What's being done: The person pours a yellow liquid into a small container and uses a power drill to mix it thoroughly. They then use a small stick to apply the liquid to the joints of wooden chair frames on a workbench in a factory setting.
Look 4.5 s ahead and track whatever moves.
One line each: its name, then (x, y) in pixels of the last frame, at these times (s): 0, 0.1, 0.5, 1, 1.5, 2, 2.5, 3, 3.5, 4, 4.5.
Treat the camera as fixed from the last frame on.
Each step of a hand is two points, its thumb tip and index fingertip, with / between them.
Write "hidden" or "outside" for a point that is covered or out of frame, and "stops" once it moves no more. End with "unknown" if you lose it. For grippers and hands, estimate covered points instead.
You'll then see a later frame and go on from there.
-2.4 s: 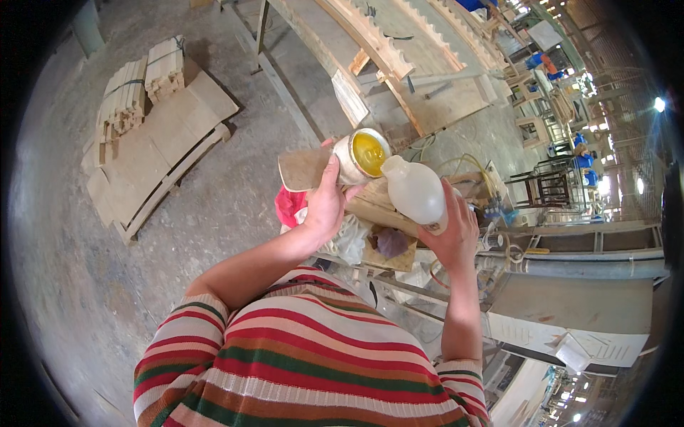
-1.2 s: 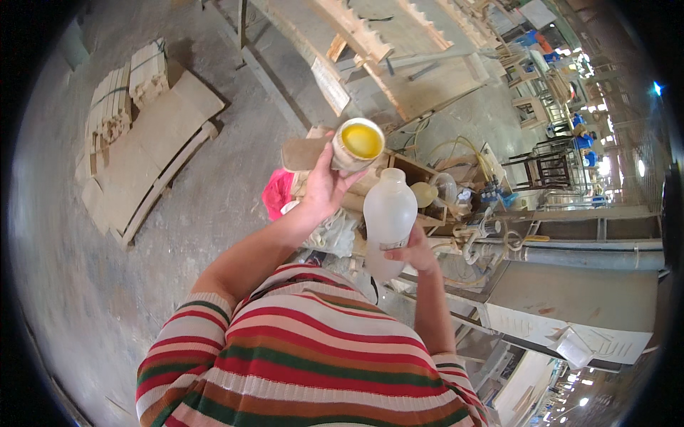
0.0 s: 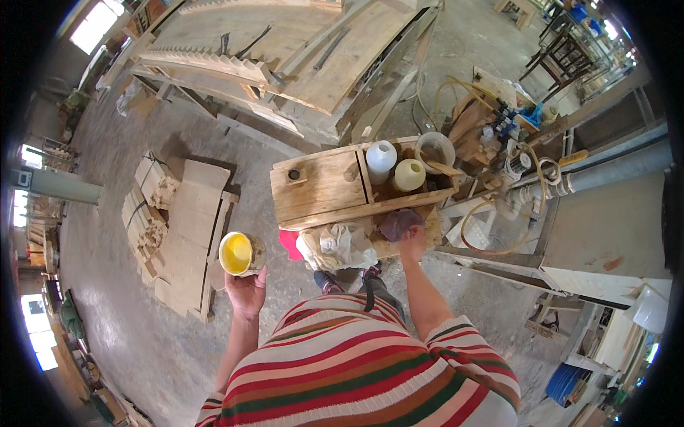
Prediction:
small cup of yellow liquid with wooden tab: (242, 254) (245, 257) (263, 246) (272, 243) (283, 262) (291, 257) (312, 260) (303, 272) (411, 306) (531, 351) (602, 308)
purple cloth: (399, 224) (399, 224) (398, 229) (371, 143) (379, 127) (401, 167) (394, 153) (419, 217) (379, 241) (379, 241) hidden
left hand: (230, 264)/(240, 250) (232, 264)/(243, 249) (246, 250)/(263, 237) (254, 248)/(271, 233) (265, 270)/(279, 253) (273, 264)/(289, 247) (292, 264)/(311, 249) (279, 271)/(300, 258) (395, 292)/(409, 287) (538, 338)/(536, 344) (602, 299)/(601, 302)
right hand: (400, 230)/(410, 222) (393, 237)/(409, 224) (397, 237)/(404, 227) (387, 153)/(382, 133) (381, 137)/(391, 127) (417, 169)/(406, 147) (395, 163)/(403, 148) (411, 217)/(422, 209) (431, 316)/(438, 306) (465, 377)/(465, 376) (504, 370)/(504, 369)

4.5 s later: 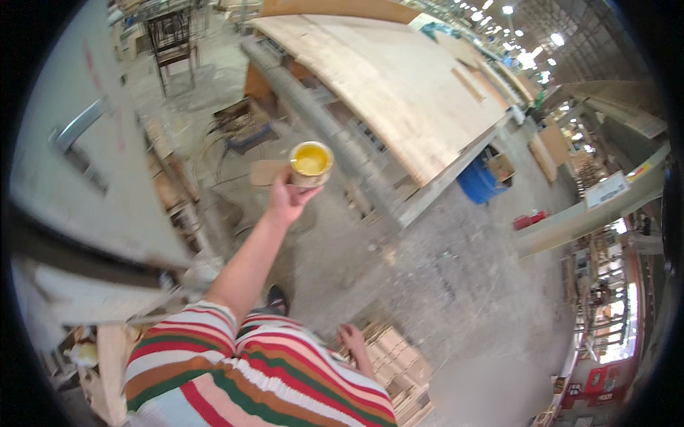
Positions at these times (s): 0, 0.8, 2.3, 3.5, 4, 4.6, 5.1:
small cup of yellow liquid with wooden tab: (310, 164) (219, 128) (162, 45) (193, 33) (195, 62) (203, 85) (206, 82)
pneumatic drill with mixing rod: hidden hidden hidden (208, 114) (208, 114) (208, 114) (231, 92)
left hand: (287, 165)/(302, 162) (203, 132)/(212, 128) (155, 44)/(163, 41) (198, 28)/(202, 32) (203, 58)/(204, 64) (208, 80)/(210, 86) (209, 77)/(211, 80)
right hand: (337, 328)/(340, 322) (288, 169)/(286, 168) (192, 61)/(195, 65) (186, 86)/(186, 87) (173, 115)/(175, 118) (208, 128)/(209, 130) (232, 92)/(238, 93)

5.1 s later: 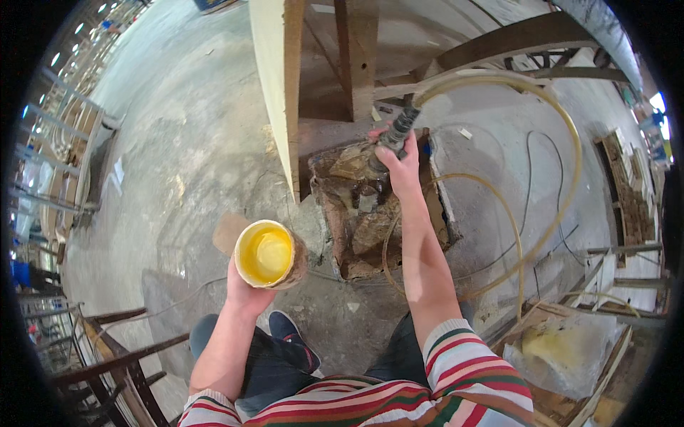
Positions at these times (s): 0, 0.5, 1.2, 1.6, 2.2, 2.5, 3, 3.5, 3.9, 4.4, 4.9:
small cup of yellow liquid with wooden tab: (269, 254) (266, 285) (368, 289) (359, 279) (329, 243) (334, 239) (348, 234) (362, 237) (361, 240) stops
pneumatic drill with mixing rod: (391, 144) (407, 153) (652, 176) (576, 160) (526, 221) (503, 240) (456, 232) (443, 231) (437, 236) (443, 236) (443, 235)
left hand: (244, 241)/(265, 229) (242, 271)/(265, 257) (356, 268)/(373, 273) (345, 259)/(365, 261) (304, 230)/(317, 228) (305, 226)/(323, 220) (316, 221)/(339, 215) (334, 218)/(355, 217) stops
right hand: (378, 145)/(386, 124) (382, 180)/(376, 152) (615, 169)/(614, 128) (543, 160)/(535, 138) (562, 195)/(510, 159) (558, 216)/(481, 159) (465, 217)/(414, 175) (474, 235)/(400, 171) (463, 243)/(390, 187) (470, 242)/(390, 194) (470, 238)/(390, 194)

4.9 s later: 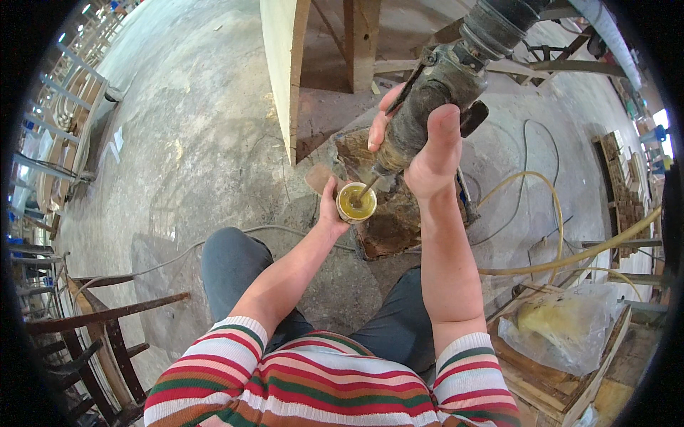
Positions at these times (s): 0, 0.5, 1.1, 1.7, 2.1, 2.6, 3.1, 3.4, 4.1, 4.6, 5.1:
pneumatic drill with mixing rod: (432, 101) (424, 101) (429, 103) (412, 99) (423, 106) (422, 104) (425, 103) stops
right hand: (457, 108)/(385, 102) (442, 100)/(376, 93) (444, 113)/(374, 107) (426, 96)/(370, 96) (445, 108)/(372, 107) (441, 115)/(371, 110) (441, 113)/(372, 108) (442, 112)/(375, 107) stops

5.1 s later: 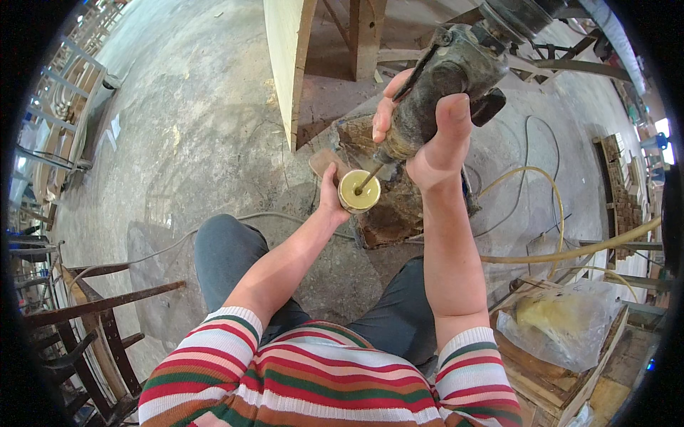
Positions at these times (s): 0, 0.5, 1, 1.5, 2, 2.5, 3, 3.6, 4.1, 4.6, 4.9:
pneumatic drill with mixing rod: (445, 84) (442, 84) (468, 92) (455, 97) (442, 97) (450, 95) (441, 92) (436, 87) (433, 88) (428, 90) (427, 89)
right hand: (464, 95)/(389, 88) (460, 88)/(381, 79) (508, 109)/(409, 83) (497, 115)/(391, 91) (472, 117)/(382, 94) (481, 115)/(386, 93) (470, 106)/(383, 93) (464, 101)/(380, 92) (457, 102)/(379, 96) (448, 104)/(375, 100) (448, 107)/(378, 99)

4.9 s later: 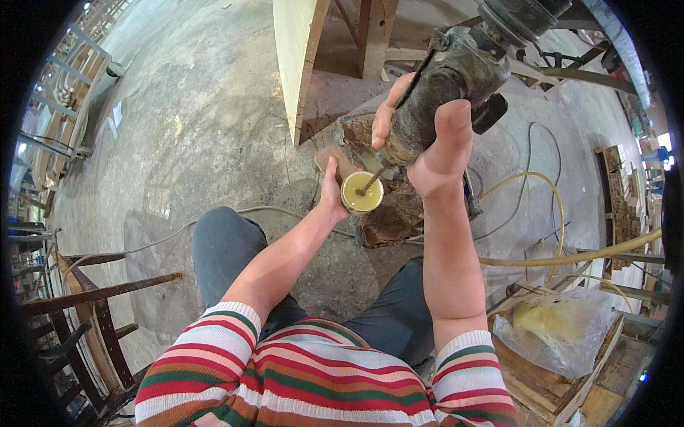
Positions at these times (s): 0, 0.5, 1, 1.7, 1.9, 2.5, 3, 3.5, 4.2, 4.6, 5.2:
right hand: (467, 108)/(390, 96) (469, 103)/(390, 97) (471, 106)/(392, 95) (472, 106)/(392, 97) (470, 107)/(391, 98) (469, 112)/(391, 97) (473, 109)/(392, 97) (474, 111)/(392, 98) (482, 111)/(395, 91) (476, 107)/(395, 92) (475, 109)/(393, 87)

